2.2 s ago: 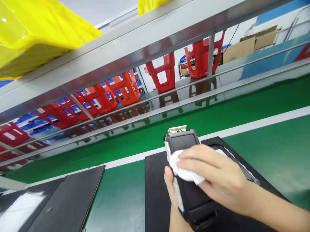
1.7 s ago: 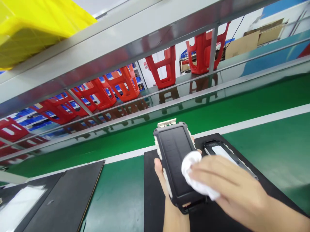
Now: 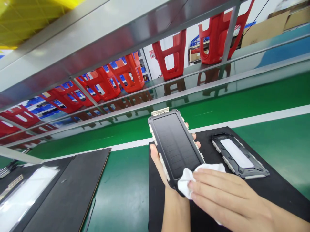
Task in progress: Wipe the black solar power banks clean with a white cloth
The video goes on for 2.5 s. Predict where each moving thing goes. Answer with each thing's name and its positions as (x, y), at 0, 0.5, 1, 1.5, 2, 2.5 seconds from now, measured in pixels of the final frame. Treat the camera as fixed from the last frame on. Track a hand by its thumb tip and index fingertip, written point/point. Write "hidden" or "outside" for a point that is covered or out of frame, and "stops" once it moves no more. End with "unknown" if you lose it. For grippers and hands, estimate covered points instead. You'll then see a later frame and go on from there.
black solar power bank: (176, 148) (170, 150) (171, 150) (170, 148) (171, 146) (164, 151)
white cloth: (194, 179) (194, 171) (199, 185) (185, 202) (179, 202) (208, 192)
left hand: (153, 140)/(184, 126) (147, 141)/(178, 125) (149, 141)/(178, 126) (147, 141)/(174, 127) (149, 140)/(176, 129) (141, 142)/(167, 125)
right hand: (219, 205)/(193, 200) (218, 178)/(192, 176) (213, 183)/(192, 182) (203, 214)/(175, 201) (196, 206)/(171, 193) (213, 191)/(195, 185)

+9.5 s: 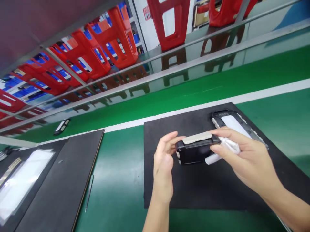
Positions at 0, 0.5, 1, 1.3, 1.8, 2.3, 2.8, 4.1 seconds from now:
black solar power bank: (198, 148) (204, 153) (200, 154) (199, 154) (201, 152) (200, 154) (200, 152) (206, 162)
white cloth: (224, 150) (228, 157) (222, 150) (220, 149) (218, 147) (222, 148) (217, 146) (245, 163)
left hand: (171, 152)/(178, 135) (188, 142)/(190, 140) (189, 146)/(191, 142) (188, 147)/(188, 140) (189, 144)/(184, 137) (191, 148)/(184, 141) (185, 149)/(182, 137) (177, 163)/(178, 142)
right hand: (209, 143)/(205, 139) (221, 136)/(209, 143) (205, 141)/(207, 146) (205, 143)/(209, 145) (200, 142)/(205, 144) (201, 145)/(211, 146) (205, 144)/(209, 143) (239, 146)/(223, 145)

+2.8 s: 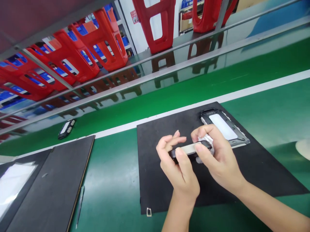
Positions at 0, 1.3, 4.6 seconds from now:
black solar power bank: (191, 151) (196, 160) hidden
white cloth: (205, 144) (231, 158) (228, 100)
left hand: (177, 149)/(174, 138) (169, 164)/(169, 143) unknown
right hand: (194, 143)/(198, 142) (224, 143)/(212, 143) unknown

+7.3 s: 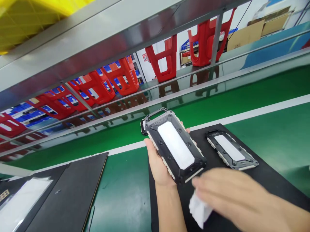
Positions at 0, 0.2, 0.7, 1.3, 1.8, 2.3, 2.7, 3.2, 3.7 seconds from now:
black solar power bank: (175, 146) (176, 146) (173, 146) (172, 146) (153, 154) (132, 157) (137, 157) (144, 165) (148, 162)
white cloth: (201, 206) (193, 152) (217, 188) (196, 197) (191, 126) (174, 131) (179, 132) (198, 172) (169, 186)
black solar power bank: (144, 126) (144, 126) (144, 126) (144, 126) (144, 126) (165, 118) (166, 120) (190, 155) (184, 172)
left hand: (146, 137)/(178, 123) (146, 139)/(178, 123) (148, 136)/(171, 120) (150, 142)/(172, 123) (124, 151)/(153, 123) (106, 160)/(129, 131) (110, 160)/(132, 131) (113, 164)/(144, 130) (120, 166)/(155, 129)
right hand: (219, 191)/(196, 190) (203, 140)/(189, 137) (206, 154)/(193, 155) (202, 183)/(179, 176) (184, 119)/(185, 121) (165, 123)/(169, 120) (169, 123)/(175, 123) (191, 164)/(191, 152) (175, 222)/(156, 221)

